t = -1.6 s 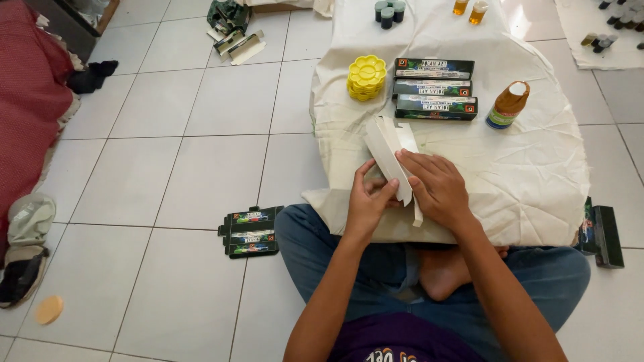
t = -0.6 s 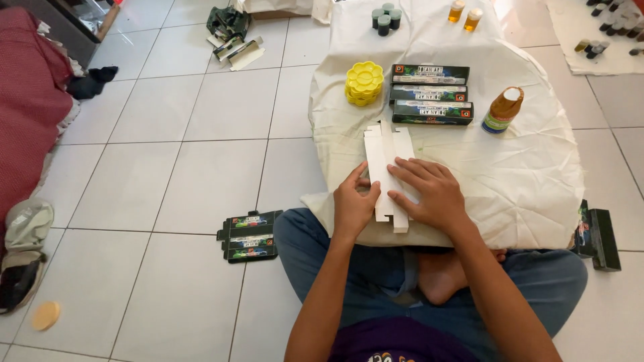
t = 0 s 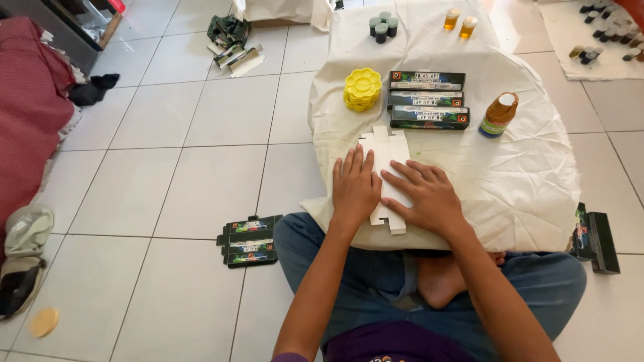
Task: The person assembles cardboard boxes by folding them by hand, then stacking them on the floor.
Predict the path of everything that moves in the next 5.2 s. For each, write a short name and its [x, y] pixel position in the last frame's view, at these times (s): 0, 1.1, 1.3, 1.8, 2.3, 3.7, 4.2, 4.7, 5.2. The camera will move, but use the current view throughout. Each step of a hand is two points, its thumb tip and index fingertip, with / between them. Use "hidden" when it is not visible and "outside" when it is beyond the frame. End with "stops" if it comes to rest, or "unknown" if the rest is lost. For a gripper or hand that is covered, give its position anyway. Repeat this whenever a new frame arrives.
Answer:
left hand: [375, 176]/[371, 152] [391, 180]/[373, 157] [398, 189]/[374, 163] [401, 203]/[373, 174] [404, 219]/[376, 186] [394, 246]/[371, 211] [391, 219]/[372, 193] [379, 206]/[376, 181] [372, 205]/[377, 188]

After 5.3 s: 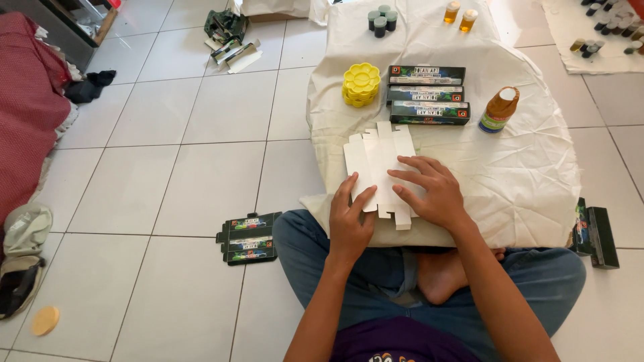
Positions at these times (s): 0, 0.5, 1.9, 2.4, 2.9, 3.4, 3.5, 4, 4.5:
white unfolded cardboard box blank: [381, 173] [387, 182] [408, 163] [406, 162] [407, 163] stops
left hand: [372, 202]/[377, 187] [371, 209]/[377, 200] [385, 198]/[399, 180] [377, 165]/[375, 144] [368, 148]/[372, 136] [373, 152]/[382, 136] stops
right hand: [393, 187]/[390, 175] [399, 192]/[398, 183] [397, 159]/[396, 143] [389, 166]/[393, 143] [380, 177]/[392, 142] [386, 165]/[391, 143] stops

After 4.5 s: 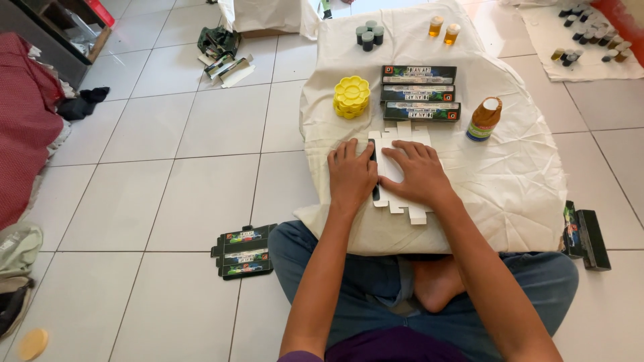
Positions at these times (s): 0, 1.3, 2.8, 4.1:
left hand: [369, 163]/[372, 145] [396, 198]/[373, 179] [400, 215]/[371, 183] [380, 157]/[370, 156]

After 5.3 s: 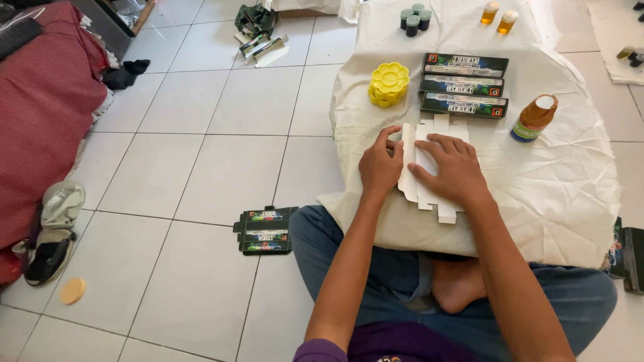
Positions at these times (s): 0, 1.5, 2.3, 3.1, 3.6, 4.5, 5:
left hand: [399, 146]/[400, 130] [406, 148]/[401, 140] [409, 146]/[405, 137] [408, 164]/[415, 134] [404, 161]/[414, 130] [411, 185]/[411, 157] [435, 210]/[414, 177]

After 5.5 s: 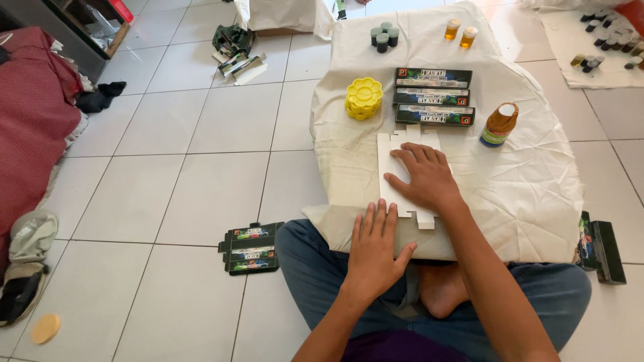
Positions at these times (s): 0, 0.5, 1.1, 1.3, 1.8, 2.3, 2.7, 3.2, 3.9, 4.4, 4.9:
white unfolded cardboard box blank: [412, 175] [411, 174] [411, 174] [411, 175] [411, 175] [411, 175] [411, 174] [401, 174] [401, 181] [400, 184] [400, 190]
left hand: [414, 244]/[394, 205] [404, 191]/[386, 164] [399, 198]/[385, 180] [391, 177]/[381, 163] [387, 151]/[374, 142] [385, 153]/[377, 143] [384, 152]/[381, 140] [369, 154]/[365, 134] [390, 150]/[388, 140] [384, 151]/[387, 145] [387, 156]/[387, 144]
right hand: [388, 175]/[393, 155] [388, 175]/[393, 155] [388, 175]/[393, 156] [390, 175]/[392, 156] [391, 172]/[394, 156] [397, 166]/[395, 155] [413, 155]/[411, 146] [428, 148]/[432, 134] [421, 154]/[425, 139] [421, 152]/[421, 139] [415, 156]/[413, 138]

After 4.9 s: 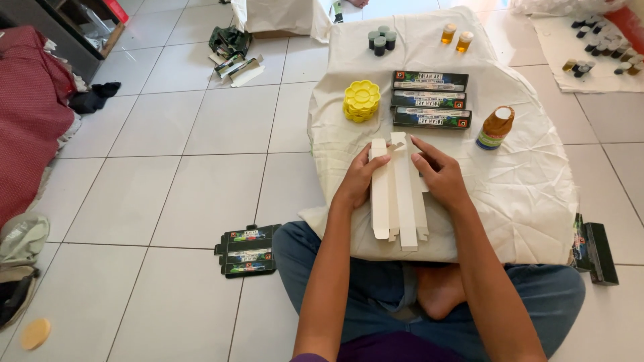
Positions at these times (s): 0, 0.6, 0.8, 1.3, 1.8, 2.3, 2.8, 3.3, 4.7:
left hand: [387, 157]/[387, 145] [390, 153]/[388, 162] [392, 154]/[389, 161] [392, 153]/[388, 164] [391, 154]/[388, 165] [393, 155]/[389, 168] [397, 159]/[391, 173] [397, 156]/[390, 171] [398, 159]/[393, 150]

